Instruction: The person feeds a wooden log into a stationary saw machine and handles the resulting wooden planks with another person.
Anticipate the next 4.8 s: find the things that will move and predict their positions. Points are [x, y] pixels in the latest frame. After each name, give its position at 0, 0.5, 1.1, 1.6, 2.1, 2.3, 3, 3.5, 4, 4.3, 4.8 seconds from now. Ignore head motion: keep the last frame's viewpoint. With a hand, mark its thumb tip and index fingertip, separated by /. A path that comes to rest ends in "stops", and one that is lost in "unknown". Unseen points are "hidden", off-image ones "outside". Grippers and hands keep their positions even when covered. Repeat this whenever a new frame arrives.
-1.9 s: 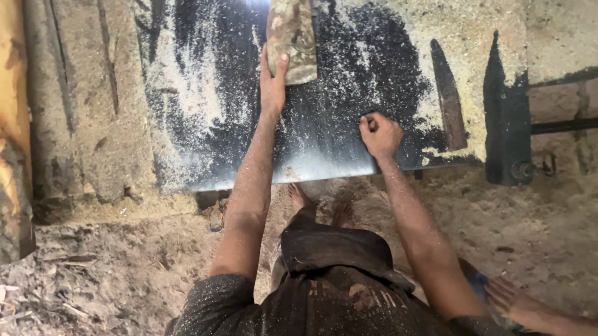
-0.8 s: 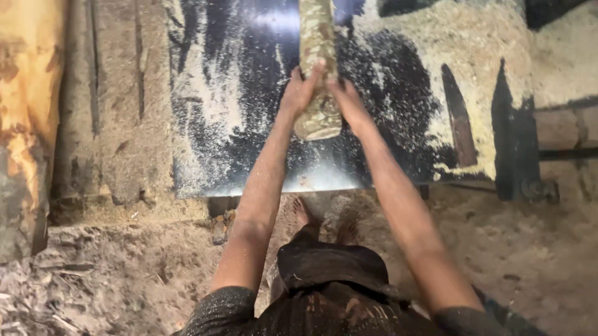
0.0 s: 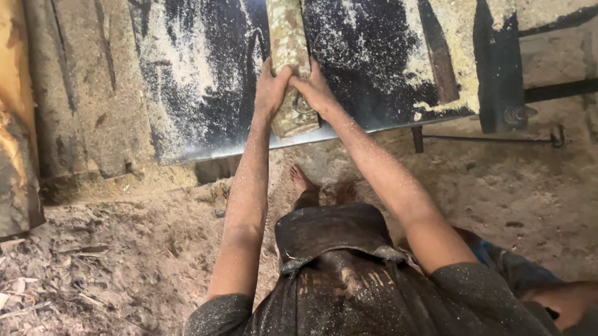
bark-covered log: [290, 63] [292, 62] [294, 78] [302, 94] [304, 108] [304, 107] [307, 109] [312, 109] [316, 115] [318, 118] [318, 120]
left hand: [291, 70]/[269, 58] [292, 74]/[268, 65] [289, 85]/[275, 78] [298, 115]/[291, 107] [300, 127]/[295, 115] [299, 129]/[299, 119] [298, 134]/[305, 129] [301, 135]/[311, 135] [305, 137]/[314, 135] [309, 137]/[315, 132] [308, 140]/[316, 138]
right hand: [289, 79]/[306, 56] [290, 84]/[309, 62] [290, 97]/[313, 80] [301, 114]/[319, 95] [305, 120]/[317, 101] [304, 122]/[317, 102] [304, 128]/[316, 110] [307, 129]/[324, 112] [313, 130]/[327, 116] stops

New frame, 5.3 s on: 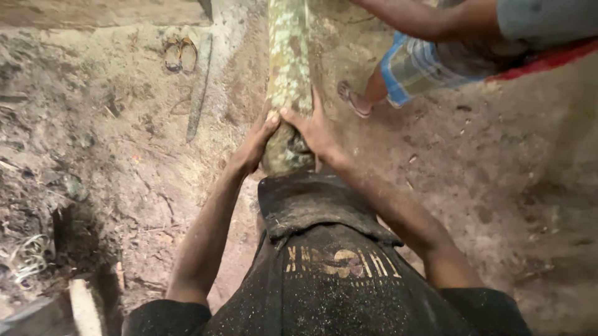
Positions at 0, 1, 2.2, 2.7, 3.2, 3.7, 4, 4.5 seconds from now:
bark-covered log: [290, 79] [228, 93] outside outside outside outside outside outside
left hand: [276, 119]/[274, 99] [277, 162]/[273, 134] outside [216, 28]/[214, 17] [255, 89]/[212, 20] [228, 5]/outside [249, 24]/outside outside
right hand: [284, 112]/[308, 86] [302, 196]/[310, 153] [241, 16]/outside [241, 74]/[254, 10] [261, 78]/[279, 18] outside [256, 40]/[256, 21] [273, 51]/[274, 34]

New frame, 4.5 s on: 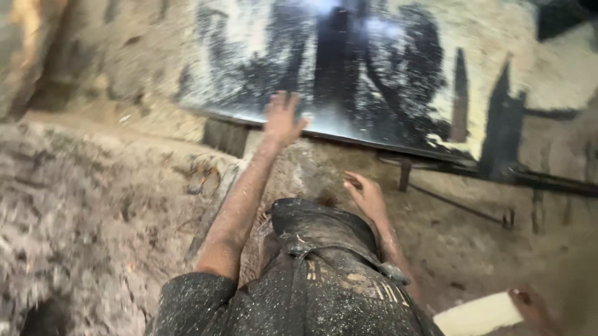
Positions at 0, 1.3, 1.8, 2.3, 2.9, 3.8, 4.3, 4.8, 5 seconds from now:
bark-covered log: outside outside outside outside outside [394, 69] [369, 89] [332, 103] [326, 105]
pale tapered wooden slab: hidden hidden hidden hidden hidden [362, 76] [342, 87] [309, 106] [305, 111]
dark pointed wooden stick: [460, 96] [460, 96] [422, 91] [343, 86] [483, 116] stops
left hand: [309, 123]/[295, 97] [312, 121]/[292, 90] [308, 123]/[287, 94] [293, 113]/[271, 89] [297, 115]/[280, 88] [344, 72]/[341, 63] [362, 93]/[345, 78] [326, 115]/[305, 101] [321, 125]/[304, 114]
right hand: [346, 184]/[348, 173] [394, 131]/[402, 125] [414, 109]/[439, 101] [372, 101]/[380, 90] [389, 129]/[400, 119] [382, 65]/[398, 59] [348, 112]/[367, 97] [312, 133]/[338, 121] [307, 140]/[330, 123]

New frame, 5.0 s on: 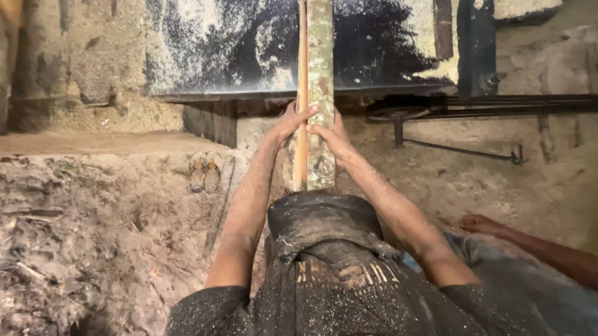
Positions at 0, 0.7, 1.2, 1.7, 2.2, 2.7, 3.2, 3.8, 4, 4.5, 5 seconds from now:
bark-covered log: [320, 89] [327, 103] [325, 106] [330, 111] [327, 124] [326, 133] [340, 114] [341, 118] [343, 121] [352, 134] [352, 134]
pale tapered wooden slab: [299, 98] [309, 108] [306, 101] [313, 104] [308, 124] [307, 138] [301, 126] [212, 97] [217, 92] [224, 99] [217, 52]
left hand: [319, 110]/[299, 101] [331, 117]/[311, 110] [325, 119]/[315, 116] [329, 124]/[325, 121] [328, 123]/[312, 120] [326, 130]/[308, 127] [304, 132]/[302, 119] [203, 94]/[241, 98] [207, 93]/[243, 97] [221, 109]/[247, 113] [227, 146]/[249, 149]
right hand: [308, 128]/[328, 105] [321, 135]/[334, 114] [316, 137]/[328, 116] [317, 141]/[332, 123] [322, 139]/[329, 125] [323, 146]/[330, 131] [346, 147]/[349, 129] [372, 189]/[382, 170] [379, 179]/[400, 159] [294, 179]/[295, 164] [292, 170]/[287, 155]

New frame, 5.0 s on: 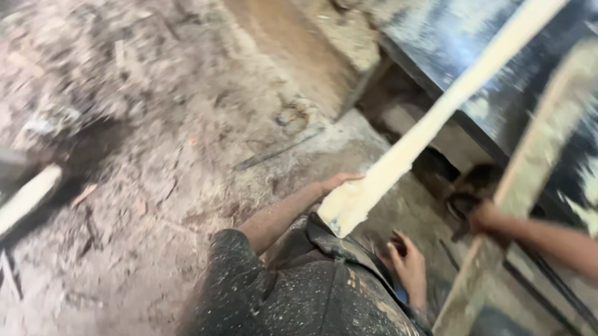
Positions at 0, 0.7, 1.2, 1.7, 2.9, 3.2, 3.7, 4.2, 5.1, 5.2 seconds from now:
pale tapered wooden slab: [435, 117] [404, 157] [400, 153] [453, 122] [421, 154] [411, 157] [406, 159] stops
left hand: [361, 177]/[367, 191] [352, 181]/[360, 194] [353, 183]/[359, 196] [359, 188]/[367, 198] [361, 188]/[365, 198] [358, 186]/[363, 197] [354, 186]/[358, 196] [355, 187]/[360, 199] [357, 198]/[357, 190] [353, 205]/[355, 189]
right hand: [387, 245]/[392, 229] [378, 244]/[383, 231] [372, 244]/[377, 231] [376, 244]/[379, 230] [378, 245]/[382, 232] [376, 243]/[379, 230] stops

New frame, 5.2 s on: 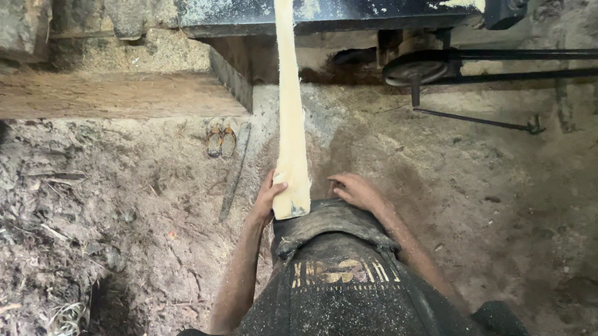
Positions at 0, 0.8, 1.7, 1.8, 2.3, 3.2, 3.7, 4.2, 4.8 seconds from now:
pale tapered wooden slab: [291, 112] [257, 13] [308, 80] [307, 82] [123, 210] hidden hidden hidden hidden
left hand: [286, 185]/[282, 167] [266, 66]/[254, 27] [300, 167]/[305, 153] [302, 168]/[307, 154] [215, 208]/[198, 199] [248, 184]/[240, 177] [221, 122]/[217, 110] [234, 78]/[223, 59] [256, 35]/[237, 2]
right hand: [337, 191]/[331, 179] [352, 190]/[349, 176] [320, 93]/[322, 94] [308, 91]/[310, 90] [200, 221]/[159, 192] [283, 179]/[275, 163] [291, 156]/[287, 140] [308, 76]/[315, 70] [311, 46]/[315, 46]

